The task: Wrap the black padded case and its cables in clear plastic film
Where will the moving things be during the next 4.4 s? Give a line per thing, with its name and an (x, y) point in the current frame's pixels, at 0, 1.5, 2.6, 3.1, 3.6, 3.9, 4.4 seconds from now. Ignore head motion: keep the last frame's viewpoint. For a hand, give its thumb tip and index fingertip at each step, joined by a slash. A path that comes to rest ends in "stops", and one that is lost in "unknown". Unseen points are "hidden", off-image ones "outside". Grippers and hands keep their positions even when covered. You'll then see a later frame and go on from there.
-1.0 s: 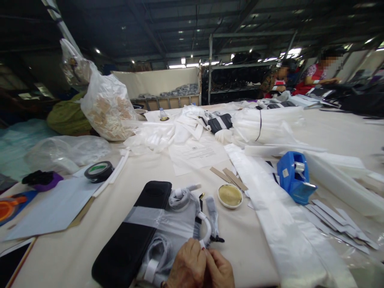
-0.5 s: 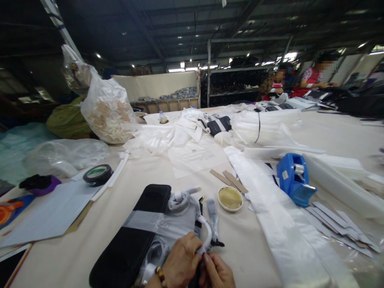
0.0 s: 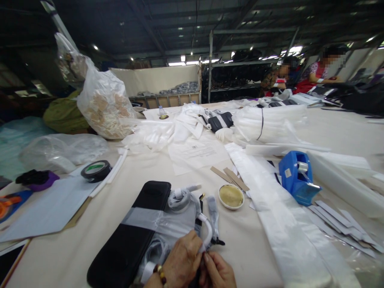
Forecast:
right hand: (205, 253)/(201, 268) (211, 261)/(205, 261) (310, 173)/(308, 180) (318, 192)/(312, 196) (315, 199)/(315, 203) (265, 221)/(266, 223) (205, 249)/(206, 259)

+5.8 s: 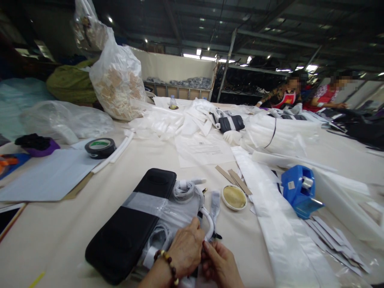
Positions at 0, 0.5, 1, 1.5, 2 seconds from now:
left hand: (202, 242)/(203, 246) (198, 246)/(203, 246) stops
right hand: (206, 240)/(206, 253) (202, 248)/(206, 253) (203, 247)/(207, 243) (204, 246)/(205, 243) (204, 244)/(204, 237)

